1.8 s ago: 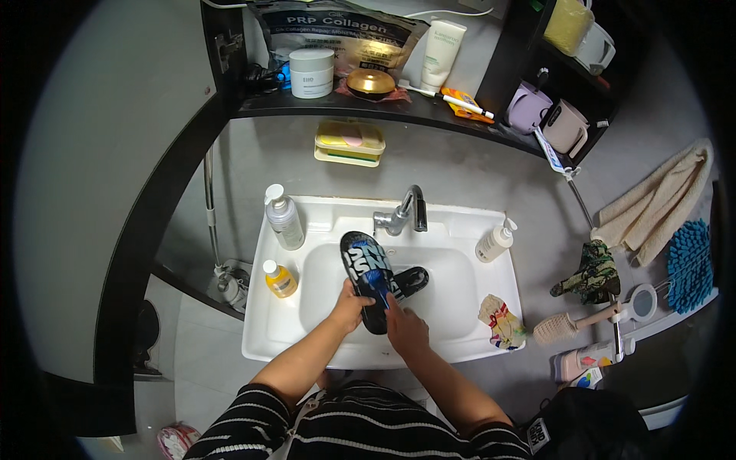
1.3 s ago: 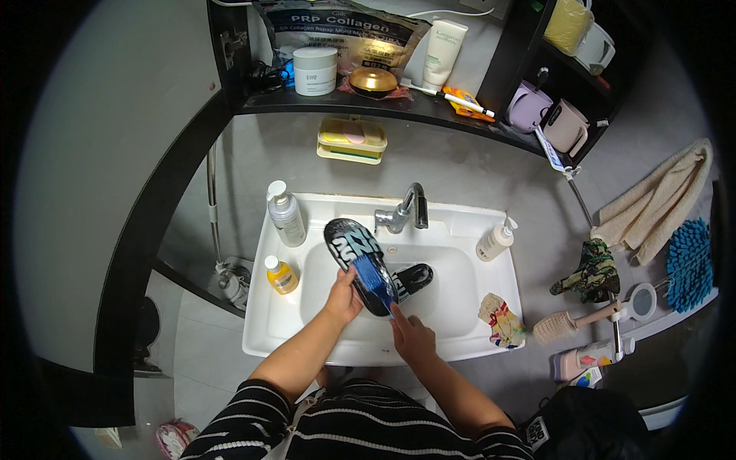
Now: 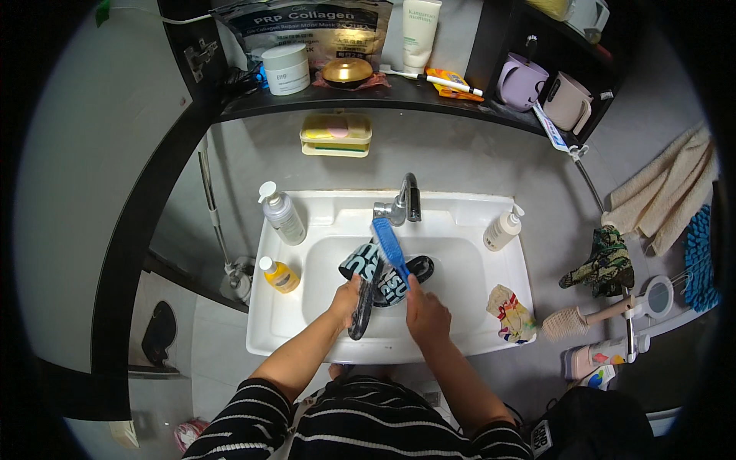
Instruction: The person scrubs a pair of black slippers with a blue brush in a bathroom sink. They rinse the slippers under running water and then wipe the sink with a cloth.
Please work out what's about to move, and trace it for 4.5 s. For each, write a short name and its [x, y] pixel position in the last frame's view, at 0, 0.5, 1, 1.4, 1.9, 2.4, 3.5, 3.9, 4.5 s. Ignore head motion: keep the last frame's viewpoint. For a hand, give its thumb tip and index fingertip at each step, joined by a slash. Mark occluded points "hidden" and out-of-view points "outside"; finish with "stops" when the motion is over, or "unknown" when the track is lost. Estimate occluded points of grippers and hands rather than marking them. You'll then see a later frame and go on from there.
black slipper with lettered strap: [365, 285] [359, 288] [357, 290] [359, 292] [360, 288] [359, 289] [360, 273] [359, 277] [365, 261]
blue scrub brush: [391, 247] [381, 266] [375, 282] [380, 278] [381, 283] [399, 272] [394, 251] [394, 261] [390, 285]
left hand: [356, 272]/[368, 285] [349, 273]/[355, 287] [350, 274]/[346, 282] [355, 279]/[349, 275] [357, 290]/[345, 287] [355, 294]/[349, 286] [344, 288]/[346, 274] [348, 266]/[350, 272] [364, 297]/[369, 265]
right hand: [406, 301]/[411, 280] [404, 316]/[405, 296] [407, 327]/[405, 307] [409, 321]/[407, 302] [409, 326]/[406, 309] [418, 312]/[419, 294] [414, 300]/[418, 282] [415, 313]/[417, 294] [410, 327]/[412, 308]

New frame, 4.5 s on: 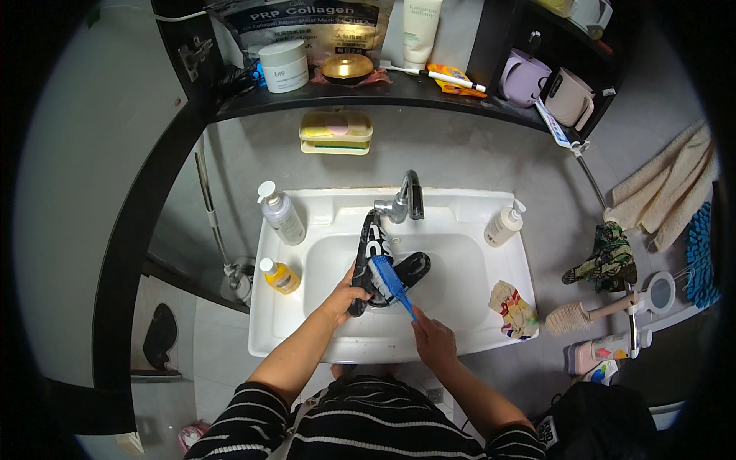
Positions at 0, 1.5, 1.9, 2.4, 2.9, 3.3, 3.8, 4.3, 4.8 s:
black slipper with lettered strap: [367, 260] [351, 291] [351, 289] [357, 291] [357, 291] [354, 291] [347, 291] [341, 290] [340, 291]
blue scrub brush: [392, 283] [377, 282] [378, 281] [367, 287] [370, 293] [366, 291] [382, 278] [385, 280] [378, 280]
left hand: [366, 296]/[370, 264] [343, 297]/[334, 292] [343, 295]/[332, 294] [345, 298]/[337, 291] [336, 293]/[338, 285] [342, 314]/[331, 295] [333, 305]/[325, 297] [321, 300]/[309, 291] [322, 302]/[311, 291]
right hand: [414, 325]/[415, 306] [397, 311]/[397, 300] [398, 308]/[397, 298] [393, 319]/[391, 306] [398, 322]/[396, 310] [385, 316]/[384, 308] [390, 299]/[390, 291] stops

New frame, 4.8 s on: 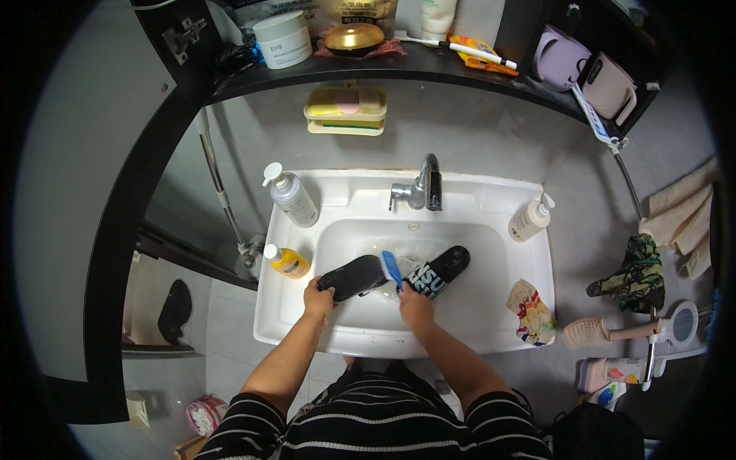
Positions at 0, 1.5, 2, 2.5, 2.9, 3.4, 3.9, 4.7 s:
black slipper with lettered strap: [352, 278] [365, 274] [356, 277] [361, 274] [359, 274] [367, 269] [368, 278] [385, 274]
blue scrub brush: [392, 269] [394, 278] [403, 271] [356, 291] [376, 262] [357, 280] [372, 276] [427, 284]
left hand: [332, 289]/[322, 276] [336, 281]/[344, 281] [325, 283]/[331, 286] [323, 284]/[332, 282] [324, 273]/[341, 275] [311, 271]/[338, 268] [334, 285]/[332, 279] [376, 295]/[363, 269]
right hand: [401, 294]/[401, 285] [410, 310]/[411, 294] [414, 293]/[416, 283] [385, 323]/[381, 307] [387, 292]/[388, 279] [384, 317]/[378, 299] [396, 307]/[394, 292] [441, 307]/[444, 298]

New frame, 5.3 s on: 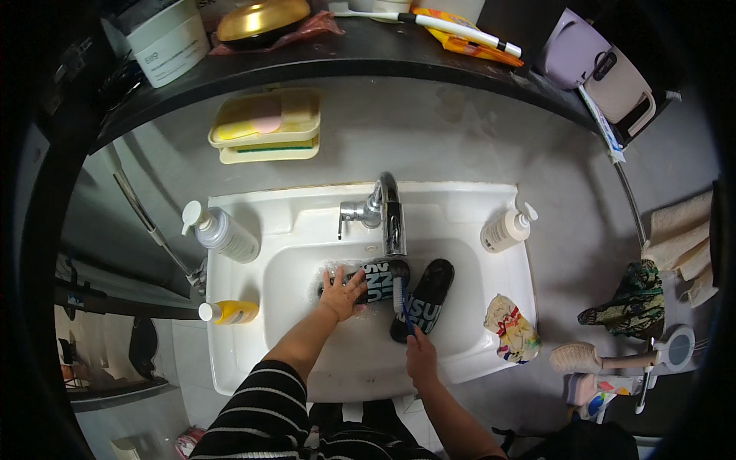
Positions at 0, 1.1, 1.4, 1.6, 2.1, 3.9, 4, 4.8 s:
black slipper with lettered strap: [368, 282] [350, 300] [318, 303] [311, 305] [309, 306] [316, 307] [318, 307] [342, 308]
blue scrub brush: [403, 304] [391, 300] [389, 295] [365, 320] [362, 380] [385, 294] [381, 296] [363, 333]
left hand: [363, 307]/[366, 284] [334, 331]/[323, 291] [303, 322]/[287, 304] [292, 316]/[283, 308] [288, 319]/[281, 309] [298, 321]/[294, 315] [299, 322]/[295, 316] [332, 325]/[340, 325]
right hand: [409, 337]/[412, 327] [402, 334]/[407, 323] [391, 327]/[397, 314] [378, 343]/[379, 327] [411, 402]/[392, 388] [391, 325]/[396, 310] [387, 325]/[393, 310] [370, 368]/[375, 348]

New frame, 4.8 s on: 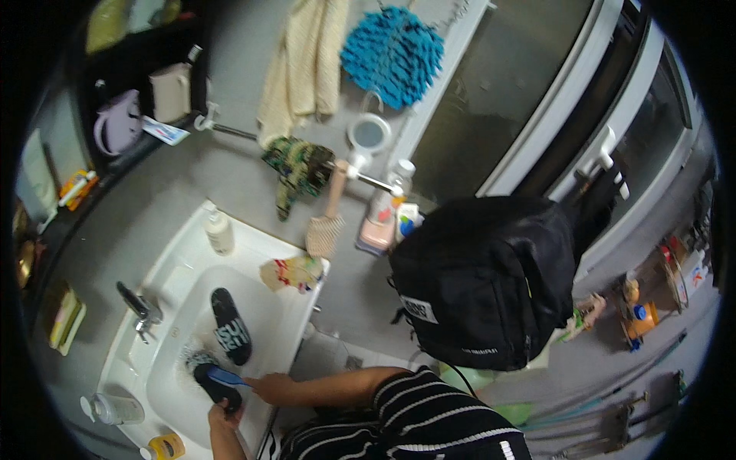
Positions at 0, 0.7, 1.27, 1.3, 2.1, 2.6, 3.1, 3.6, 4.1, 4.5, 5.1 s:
black slipper with lettered strap: [215, 382] [215, 377] [215, 375] [215, 375] [201, 354] [213, 373] [202, 399] [203, 392] [195, 397] stops
black slipper with lettered strap: [231, 327] [231, 327] [231, 327] [231, 327] [231, 327] [231, 327] [231, 327] [231, 327] [230, 324] [221, 363] [226, 363]
blue scrub brush: [228, 377] [212, 371] [201, 361] [210, 373] [244, 363] [237, 357] [196, 386] [205, 341] [200, 340] [207, 327] [225, 327]
left hand: [224, 398]/[229, 392] [231, 394]/[231, 392] [230, 390]/[228, 391] [229, 390]/[228, 392] [218, 371]/[199, 354] [232, 389]/[202, 376] [198, 396]/[212, 401] [202, 394]/[194, 392] [227, 389]/[214, 388] [219, 383]/[217, 386] [224, 389]/[230, 386]
right hand: [258, 391]/[247, 377] [236, 379]/[225, 366] [235, 380]/[223, 367] [242, 384]/[228, 372] [271, 369]/[262, 358] [264, 366]/[255, 353] [232, 389]/[221, 380] [238, 350]/[232, 337] [231, 349]/[233, 338] [231, 342]/[239, 334] [251, 342]/[246, 331]

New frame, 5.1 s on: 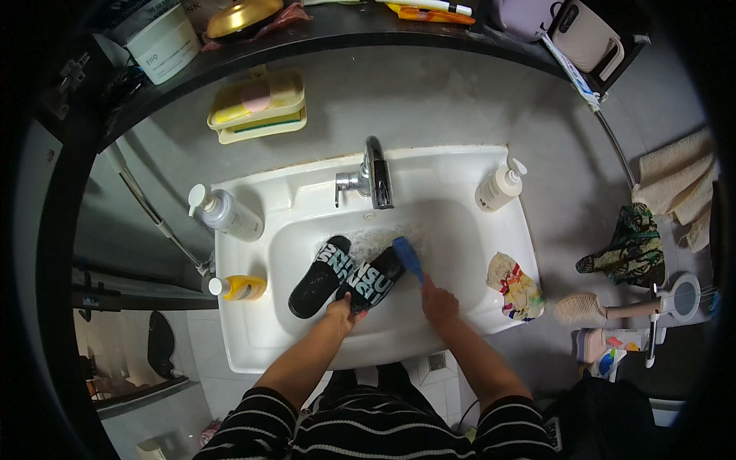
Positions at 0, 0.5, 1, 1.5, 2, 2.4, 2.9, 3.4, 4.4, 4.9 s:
black slipper with lettered strap: [374, 278] [375, 276] [400, 252] [380, 267] [375, 270] [368, 272] [364, 277] [363, 273] [351, 273] [351, 278]
blue scrub brush: [409, 259] [410, 254] [429, 248] [425, 263] [427, 266] [371, 287] [377, 279] [415, 261] [406, 272] [366, 285]
left hand: [346, 293]/[353, 294] [350, 294]/[357, 289] [366, 261]/[367, 274] [358, 286]/[352, 278] [341, 290]/[353, 289] [337, 285]/[345, 291] [335, 292]/[341, 297] [347, 291]/[338, 287] [337, 290]/[338, 272] [334, 298]/[343, 282]
right hand: [417, 294]/[422, 280] [418, 290]/[422, 274] [433, 284]/[442, 269] [430, 302]/[434, 286] [428, 297]/[435, 286] [396, 321]/[400, 304] [403, 311]/[404, 293] [420, 299]/[423, 284] [417, 289]/[421, 276] [396, 319]/[397, 301]

